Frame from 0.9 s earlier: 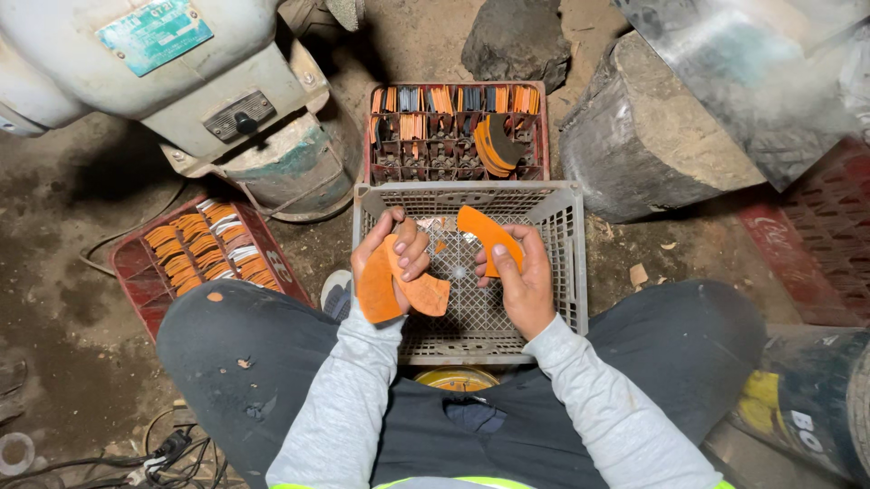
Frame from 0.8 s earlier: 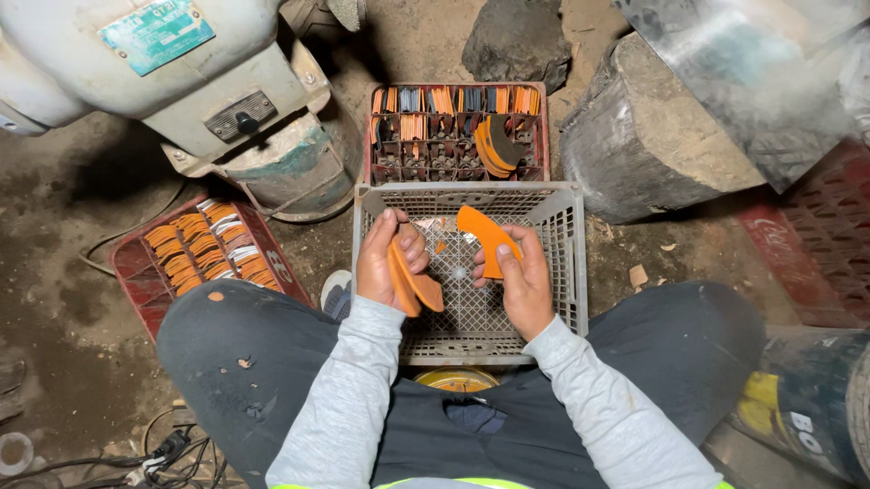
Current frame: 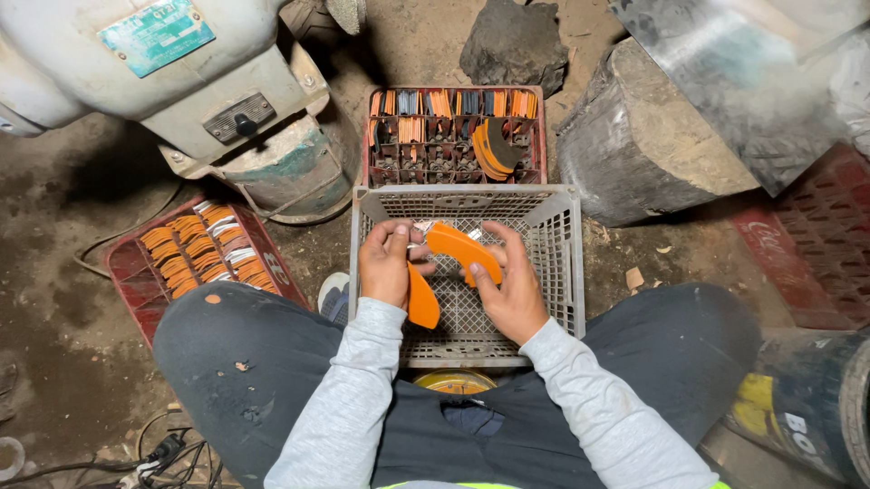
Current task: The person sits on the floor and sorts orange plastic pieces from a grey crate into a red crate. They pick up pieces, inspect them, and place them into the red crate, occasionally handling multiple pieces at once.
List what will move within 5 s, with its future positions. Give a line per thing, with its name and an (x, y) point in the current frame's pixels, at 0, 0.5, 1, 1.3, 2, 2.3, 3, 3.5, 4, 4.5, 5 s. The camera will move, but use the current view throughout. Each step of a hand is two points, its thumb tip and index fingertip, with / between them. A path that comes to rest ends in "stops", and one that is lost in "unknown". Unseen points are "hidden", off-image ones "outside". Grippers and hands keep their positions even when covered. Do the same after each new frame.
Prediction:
stack of curved orange plastic pieces: (421, 297) (426, 309) (431, 302) (420, 263) (425, 278) (449, 301) (453, 264) (438, 265) (449, 263) (411, 261) (379, 247)
curved orange plastic piece: (465, 249) (452, 260) (465, 248) (453, 276) (494, 240) (448, 259) (480, 243) (485, 248) (473, 273) hidden hidden
left hand: (404, 225)/(414, 224) (423, 234)/(432, 219) (406, 226)/(423, 228) (373, 222)/(402, 236) (362, 217)/(386, 224) (370, 211)/(400, 225) (419, 231)/(437, 221) (414, 230)/(424, 221) (424, 233)/(434, 222) (395, 223)/(403, 212) (353, 213)/(354, 201)
right hand: (478, 267)/(485, 233) (454, 290)/(455, 254) (478, 260)/(478, 245) (456, 279)/(463, 268) (484, 257)/(490, 236) (458, 289)/(436, 283) (449, 297)/(467, 258) (487, 266)/(487, 237) (453, 300)/(476, 252) (469, 222)/(446, 232) (426, 314)/(424, 283)

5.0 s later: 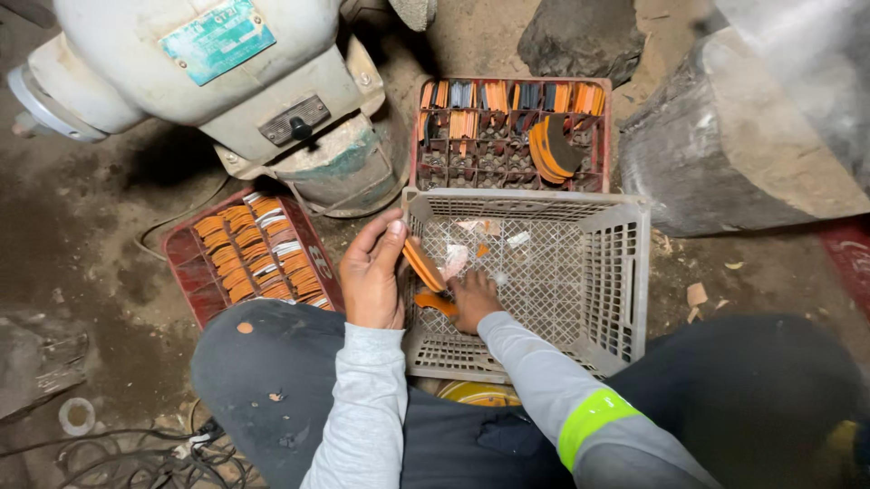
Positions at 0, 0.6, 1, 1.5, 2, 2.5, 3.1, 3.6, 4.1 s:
stack of curved orange plastic pieces: (423, 264) (432, 281) (465, 283) (474, 287) (481, 284) (466, 283) (389, 249) stops
curved orange plastic piece: (435, 302) (464, 252) (484, 282) (484, 278) (505, 274) hidden hidden hidden hidden
curved pale orange plastic piece: hidden (497, 306) (497, 306) (497, 306) (497, 306) (497, 306) (480, 297) (474, 263) (437, 256)
left hand: (397, 227)/(398, 211) (430, 237)/(432, 224) (450, 245)/(459, 232) (463, 250)/(475, 241) (463, 247)/(476, 241) (455, 255)/(457, 238) (369, 231)/(365, 216) stops
right hand: (460, 317)/(460, 284) (486, 262)/(469, 257) (502, 283)/(488, 280) (484, 309)/(487, 298) (507, 289)/(500, 280) (534, 247)/(522, 257) (504, 295)/(495, 268) (481, 238)/(485, 245) (448, 271)/(447, 254)

